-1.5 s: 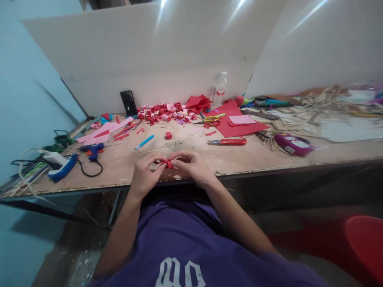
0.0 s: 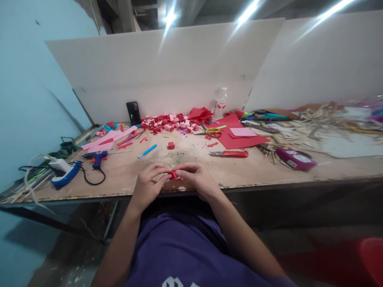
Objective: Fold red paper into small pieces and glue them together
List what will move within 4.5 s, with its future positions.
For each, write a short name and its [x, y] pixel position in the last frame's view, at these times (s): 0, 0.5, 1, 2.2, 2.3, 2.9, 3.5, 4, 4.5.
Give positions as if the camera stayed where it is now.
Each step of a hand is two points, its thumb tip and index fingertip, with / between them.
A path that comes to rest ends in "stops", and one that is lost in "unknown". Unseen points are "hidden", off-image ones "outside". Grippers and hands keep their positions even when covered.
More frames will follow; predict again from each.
small red paper cube: [174, 175] [172, 175] [169, 176] [177, 170] [177, 169] [174, 170] [174, 169] [176, 182] [175, 181]
left hand: [170, 175]/[173, 173] [169, 173]/[173, 172] [167, 173]/[171, 174] [171, 177]/[173, 170] [172, 178]/[173, 171] [172, 175]/[175, 174] [171, 174]/[174, 173] [170, 170]/[172, 169] [165, 151]/[166, 150]
right hand: [175, 172]/[173, 172] [173, 173]/[173, 173] [171, 176]/[170, 176] [179, 167]/[177, 165] [179, 166]/[177, 164] [177, 169]/[173, 165] [178, 167]/[175, 165] [195, 136]/[191, 135] [175, 187]/[171, 184]

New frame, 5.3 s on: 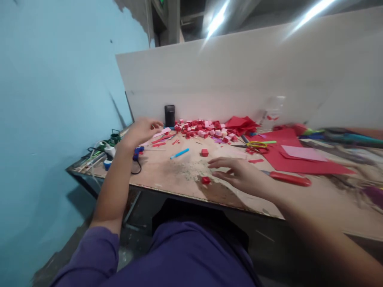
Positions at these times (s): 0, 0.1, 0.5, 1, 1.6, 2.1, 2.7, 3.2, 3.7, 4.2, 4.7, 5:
red paper strip: hidden hidden hidden [161, 141] [176, 143] [203, 184] [202, 185] [205, 186] [204, 187] [205, 186] [203, 185] [200, 183]
left hand: [160, 130]/[163, 128] [145, 122]/[146, 120] [148, 136]/[149, 135] [159, 146]/[157, 145] [170, 146]/[172, 145] [199, 184]/[200, 183] [197, 187]/[199, 184] [199, 189]/[197, 194] [199, 185]/[201, 184] [201, 191]/[196, 188] [198, 190]/[197, 192] [197, 188]/[195, 188]
right hand: [212, 171]/[206, 169] [212, 172]/[206, 170] [207, 169]/[202, 168] [211, 171]/[206, 171] [212, 167]/[206, 163] [212, 186]/[208, 187] [212, 189]/[208, 188] [214, 186]/[215, 194] [213, 188]/[208, 187] [214, 187]/[211, 187] [206, 189]/[203, 192] [203, 185]/[200, 190]

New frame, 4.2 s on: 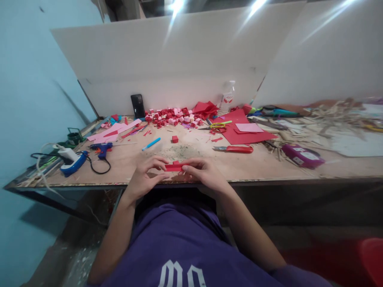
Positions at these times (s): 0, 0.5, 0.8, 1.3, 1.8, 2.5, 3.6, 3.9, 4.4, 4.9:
left hand: [170, 174]/[166, 171] [168, 173]/[167, 175] [166, 171]/[165, 172] [163, 169]/[163, 170] [163, 168]/[161, 167] [165, 169]/[166, 174] [168, 166]/[169, 174] stops
right hand: [181, 167]/[180, 168] [173, 170]/[173, 174] [171, 167]/[170, 172] [169, 169]/[168, 174] [168, 172]/[167, 176] [170, 170]/[172, 179] [171, 169]/[167, 166] stops

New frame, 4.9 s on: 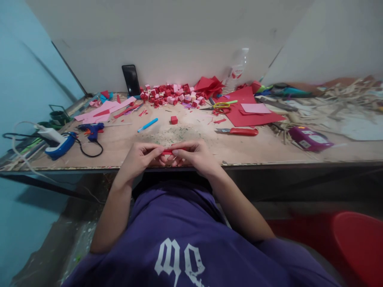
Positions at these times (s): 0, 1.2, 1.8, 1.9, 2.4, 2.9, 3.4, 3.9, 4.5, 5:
left hand: [167, 149]/[168, 155] [167, 154]/[167, 153] [167, 148]/[164, 161] [168, 148]/[163, 163] [168, 149]/[159, 164] [169, 151]/[160, 165] [167, 153]/[161, 166] [166, 153]/[164, 163] [165, 153]/[164, 160] [171, 159]/[168, 154]
right hand: [171, 153]/[168, 150] [170, 152]/[166, 149] [171, 153]/[167, 149] [172, 154]/[168, 150] [171, 154]/[168, 152] [169, 151]/[169, 159] stops

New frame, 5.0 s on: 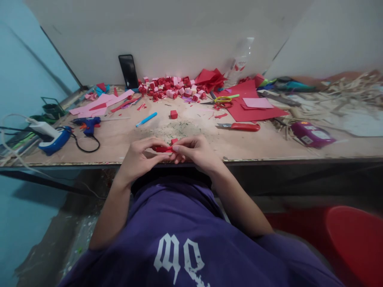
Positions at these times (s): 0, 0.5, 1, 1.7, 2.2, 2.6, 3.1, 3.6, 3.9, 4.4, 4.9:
red paper strip: [163, 149] [168, 149] [168, 150] [173, 148] [175, 148] [172, 147] [173, 148] [170, 144] stops
left hand: [171, 154]/[168, 149] [166, 150]/[165, 151] [167, 151]/[166, 151] [167, 149]/[166, 154] [168, 150]/[167, 156] [166, 150]/[165, 156] [169, 152]/[169, 158] [170, 148]/[168, 146] [168, 150]/[167, 150] [164, 147]/[165, 149] [163, 145]/[163, 147]
right hand: [170, 147]/[171, 155] [169, 149]/[168, 155] [168, 153]/[164, 153] [168, 153]/[166, 153] [168, 154]/[167, 152] [170, 150]/[168, 152] [169, 151]/[168, 155] [173, 142]/[175, 149] [174, 142]/[174, 148] [176, 141]/[177, 148] [174, 143]/[173, 147]

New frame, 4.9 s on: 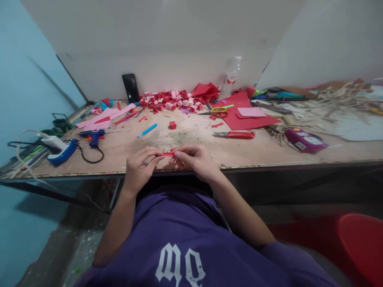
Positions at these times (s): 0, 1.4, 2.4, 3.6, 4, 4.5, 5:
left hand: [162, 155]/[162, 156] [167, 159]/[164, 163] [165, 160]/[166, 160] [162, 162]/[168, 161] [164, 158]/[165, 160] stops
right hand: [173, 152]/[171, 156] [167, 158]/[167, 164] [169, 160]/[168, 166] [171, 156]/[173, 164] [170, 154]/[168, 159] [170, 157]/[167, 157] [170, 159]/[166, 158]

